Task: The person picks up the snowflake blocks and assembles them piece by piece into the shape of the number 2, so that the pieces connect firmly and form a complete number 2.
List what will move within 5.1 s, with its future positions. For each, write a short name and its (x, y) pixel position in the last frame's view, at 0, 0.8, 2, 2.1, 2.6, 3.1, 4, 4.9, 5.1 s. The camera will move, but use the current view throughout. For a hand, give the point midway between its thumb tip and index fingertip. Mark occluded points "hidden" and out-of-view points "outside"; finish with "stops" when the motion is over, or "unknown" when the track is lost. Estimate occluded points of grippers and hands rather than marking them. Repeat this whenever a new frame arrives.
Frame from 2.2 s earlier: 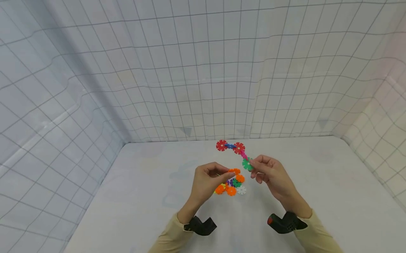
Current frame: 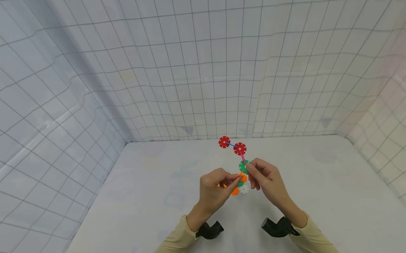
chain of linked snowflake blocks: (243, 157) (244, 158) (243, 158) (243, 157) (241, 157) (247, 152) (252, 152) (258, 150) (257, 151)
orange snowflake block: (241, 174) (243, 175) (242, 175) (242, 175) (242, 172) (251, 170) (260, 169) (267, 168) (266, 168)
yellow snowflake block: hidden hidden hidden hidden hidden hidden (211, 186) (215, 174) (220, 174)
left hand: (233, 179) (234, 179) (233, 179) (235, 179) (235, 179) (218, 180) (205, 187) (207, 174) (212, 175)
right hand: (242, 172) (242, 173) (240, 174) (241, 174) (240, 168) (248, 161) (254, 161) (259, 159) (259, 159)

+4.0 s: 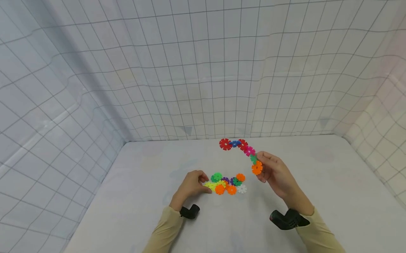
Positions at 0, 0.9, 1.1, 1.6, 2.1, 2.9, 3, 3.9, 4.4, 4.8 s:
orange snowflake block: (257, 168) (263, 167) (262, 167) (258, 169) (254, 170) (250, 171) (250, 171) (244, 172) stops
yellow snowflake block: (209, 185) (213, 173) (217, 174) (239, 184) (244, 185) (245, 185) (244, 185) (239, 182) stops
left hand: (203, 186) (205, 174) (210, 174) (230, 185) (235, 186) (235, 185) (235, 185) (230, 182) stops
right hand: (251, 160) (256, 158) (256, 158) (252, 160) (248, 161) (247, 163) (247, 163) (242, 170) stops

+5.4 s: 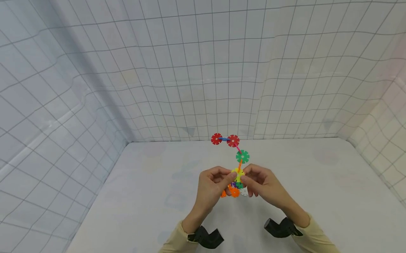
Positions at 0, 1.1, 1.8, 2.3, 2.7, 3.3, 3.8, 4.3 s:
chain of linked snowflake blocks: (239, 149) (245, 141) (248, 140) (248, 141) (249, 141) (250, 139) (250, 142) (247, 142)
orange snowflake block: (240, 165) (250, 158) (254, 157) (254, 159) (258, 159) stops
yellow snowflake block: (238, 174) (248, 167) (252, 167) (252, 169) (258, 170) (259, 166) (267, 168) (263, 169)
orange snowflake block: hidden (222, 192) (220, 190) (215, 180) (216, 178) (218, 176) (242, 176) (243, 179)
left hand: (229, 175) (218, 174) (216, 191) (212, 182) (211, 179) (211, 177) (232, 178) (233, 181)
right hand: (236, 179) (245, 170) (249, 169) (250, 172) (256, 171) (257, 168) (262, 167) (259, 168)

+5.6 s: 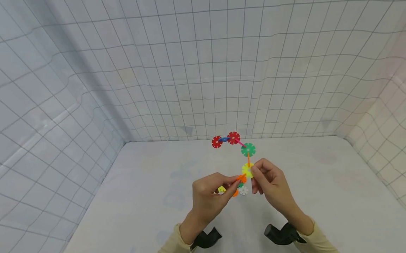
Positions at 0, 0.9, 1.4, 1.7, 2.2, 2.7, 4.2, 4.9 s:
chain of linked snowflake blocks: (241, 143) (240, 145) (238, 145) (234, 142) (234, 143) (241, 138) (248, 140) (247, 144)
orange snowflake block: (249, 160) (248, 162) (247, 160) (243, 159) (245, 158) (252, 153) (261, 153) (261, 157)
yellow snowflake block: (248, 171) (247, 172) (247, 171) (244, 169) (248, 167) (253, 162) (266, 162) (267, 166)
orange snowflake block: (242, 176) (242, 178) (242, 178) (241, 176) (244, 175) (248, 171) (270, 174) (273, 177)
left hand: (233, 180) (234, 183) (234, 182) (232, 181) (235, 181) (225, 175) (213, 182) (213, 182)
right hand: (245, 172) (245, 176) (244, 175) (242, 177) (242, 175) (249, 169) (263, 167) (264, 169)

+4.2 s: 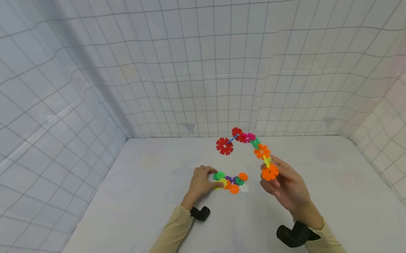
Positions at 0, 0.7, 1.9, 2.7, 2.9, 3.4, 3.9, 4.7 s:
chain of linked snowflake blocks: (249, 138) (247, 143) (242, 139) (248, 135) (245, 136) (242, 137) (240, 139) (238, 142)
orange snowflake block: (262, 151) (261, 156) (257, 153) (260, 151) (258, 151) (255, 152) (252, 154) (250, 158)
yellow snowflake block: (267, 161) (268, 165) (261, 163) (263, 161) (260, 161) (257, 162) (254, 164) (253, 167)
orange snowflake block: (270, 172) (274, 176) (258, 173) (258, 171) (255, 171) (252, 172) (249, 172) (247, 175)
yellow snowflake block: (223, 183) (223, 182) (217, 180) (234, 176) (241, 182) stops
left hand: (214, 179) (214, 179) (208, 178) (225, 178) (231, 184) stops
right hand: (263, 166) (265, 167) (258, 170) (259, 168) (256, 168) (251, 168) (248, 170) (247, 174)

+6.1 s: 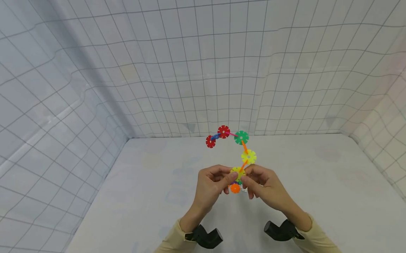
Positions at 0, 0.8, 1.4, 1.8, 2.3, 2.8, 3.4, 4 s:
chain of linked snowflake blocks: (233, 135) (242, 127) (245, 126) (245, 126) (244, 126) (240, 127) (239, 128) (246, 126)
orange snowflake block: (245, 148) (255, 140) (258, 139) (259, 139) (259, 139) (256, 138) (254, 138) (257, 138)
yellow snowflake block: (249, 157) (259, 150) (262, 149) stops
orange snowflake block: (244, 166) (253, 159) (257, 158) (258, 159) (260, 159) (259, 157) (257, 157) (256, 158)
yellow snowflake block: (238, 174) (246, 167) (249, 166) (249, 167) (252, 167) (255, 167) (252, 167) (249, 165)
yellow snowflake block: (218, 188) (218, 188) (217, 185) (215, 184) (213, 185) (225, 176) (240, 178) (241, 175)
left hand: (230, 173) (218, 169) (212, 185) (210, 186) (207, 183) (217, 174) (230, 180) (231, 179)
right hand: (236, 180) (245, 173) (248, 173) (249, 173) (252, 172) (253, 170) (250, 170) (247, 171)

